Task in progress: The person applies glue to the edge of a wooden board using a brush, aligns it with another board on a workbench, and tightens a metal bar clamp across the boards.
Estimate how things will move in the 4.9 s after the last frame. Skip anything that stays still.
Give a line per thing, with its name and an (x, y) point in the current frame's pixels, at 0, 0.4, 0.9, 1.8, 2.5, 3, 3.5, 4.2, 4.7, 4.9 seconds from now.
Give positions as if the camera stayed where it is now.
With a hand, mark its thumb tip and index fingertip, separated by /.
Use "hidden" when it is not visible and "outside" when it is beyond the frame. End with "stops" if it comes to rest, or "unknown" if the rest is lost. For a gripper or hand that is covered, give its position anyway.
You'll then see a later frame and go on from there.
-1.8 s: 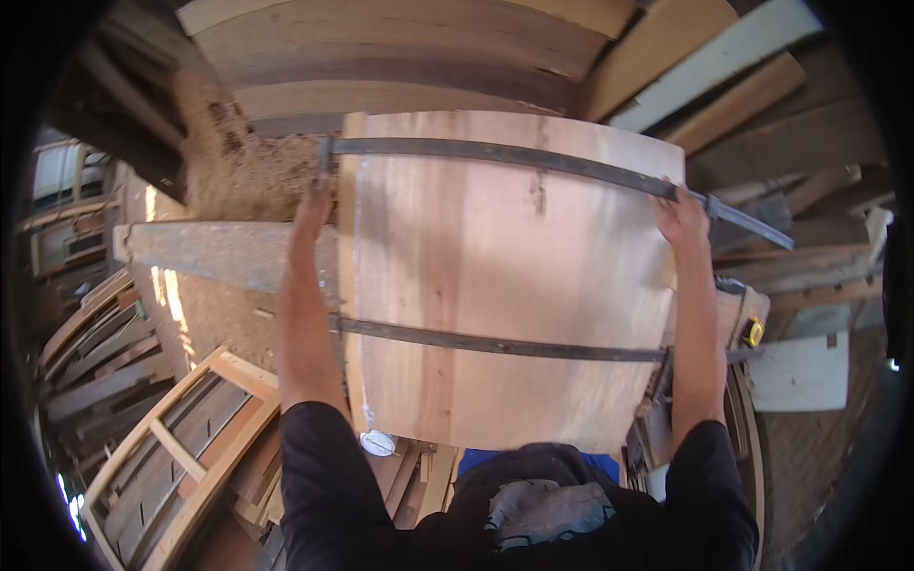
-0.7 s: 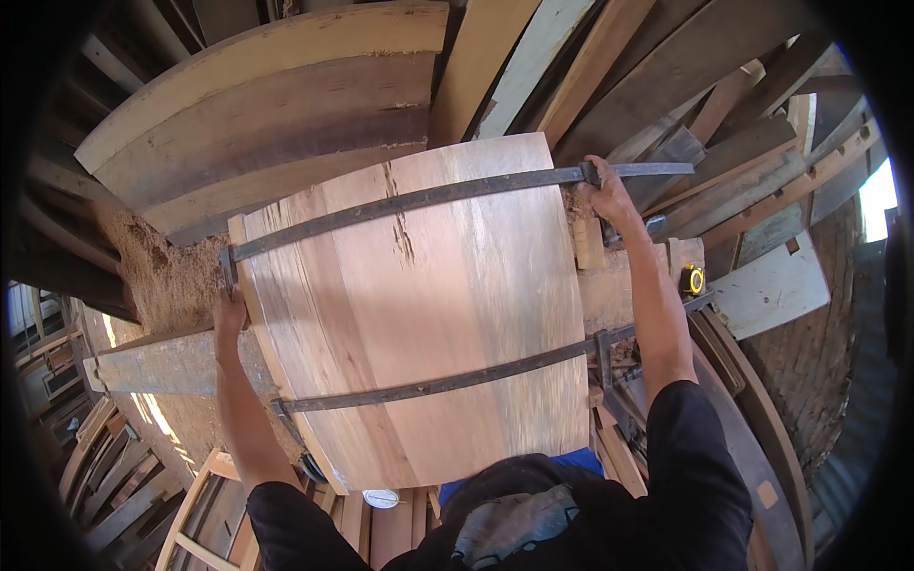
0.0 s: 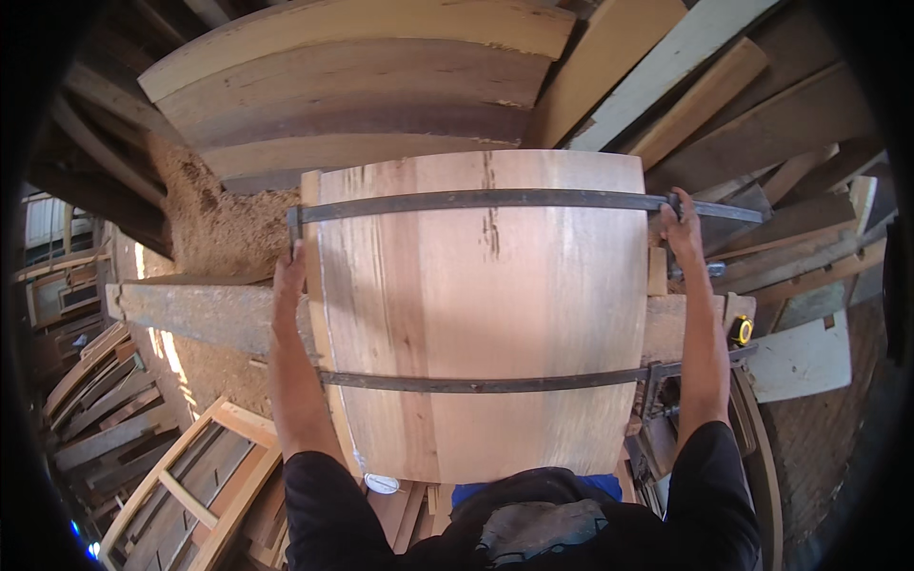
left hand: (300, 243)/(307, 252) (293, 236)/(297, 239) (307, 223)/(316, 227) (293, 235)/(304, 239) (294, 233)/(307, 235) (292, 233)/(307, 235) (301, 218)/(305, 223) (342, 149)/(328, 155) (343, 140)/(329, 157) (343, 141)/(331, 160)
right hand: (666, 205)/(674, 189) (669, 206)/(676, 192) (675, 210)/(680, 196) (656, 195)/(667, 179) (690, 202)/(707, 194) (711, 250)/(704, 245) (713, 255)/(708, 255) (722, 252)/(709, 253) stops

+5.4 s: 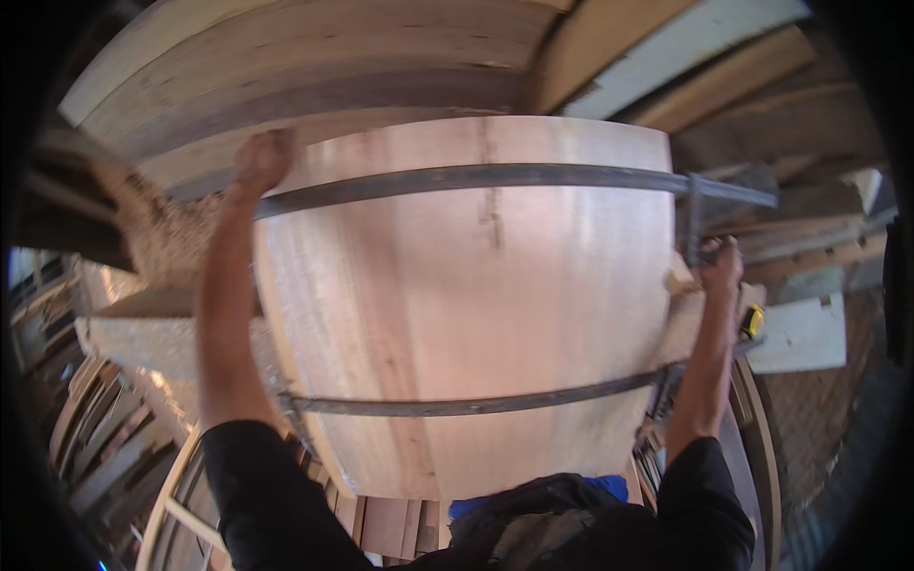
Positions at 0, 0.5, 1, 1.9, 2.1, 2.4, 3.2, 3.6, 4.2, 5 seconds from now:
small wooden block: (680, 273) (680, 273) (680, 273) (680, 273) (683, 263) (681, 261) (674, 251) stops
left hand: (287, 135)/(279, 136) (274, 140)/(268, 133) (276, 133)/(267, 137) (279, 130)/(267, 133) (277, 127)/(266, 134) (280, 126)/(270, 133) (279, 134)/(270, 142) (276, 139)/(266, 150) (279, 143)/(271, 153) (272, 149)/(265, 151)
right hand: (727, 234)/(722, 237) (723, 226)/(721, 233) (733, 231)/(725, 234) (717, 255)/(701, 258) (676, 272)/(689, 260) (664, 275)/(699, 260) (658, 266)/(660, 265) (665, 245)/(672, 253) (666, 266)/(669, 256) (719, 259)/(726, 249)

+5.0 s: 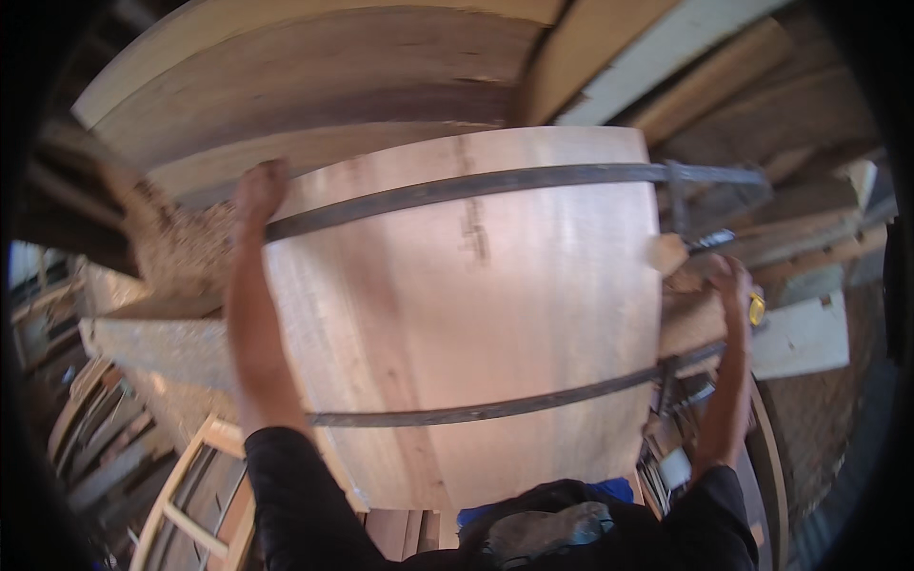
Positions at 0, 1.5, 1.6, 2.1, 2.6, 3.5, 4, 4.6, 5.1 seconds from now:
left hand: (280, 160)/(274, 161) (242, 173)/(243, 184) (245, 162)/(244, 173) (225, 153)/(212, 151) (273, 436)/(283, 430) (365, 447)/(354, 431) (359, 451)/(345, 440) (315, 414)/(311, 399) (262, 367)/(243, 348)
right hand: (714, 265)/(721, 255) (761, 260)/(750, 255) (770, 316)/(768, 313) (739, 337)/(752, 328) (647, 336)/(668, 315) (640, 314)/(663, 291) (557, 390)/(572, 359) (485, 400)/(525, 373) (475, 389)/(503, 376)

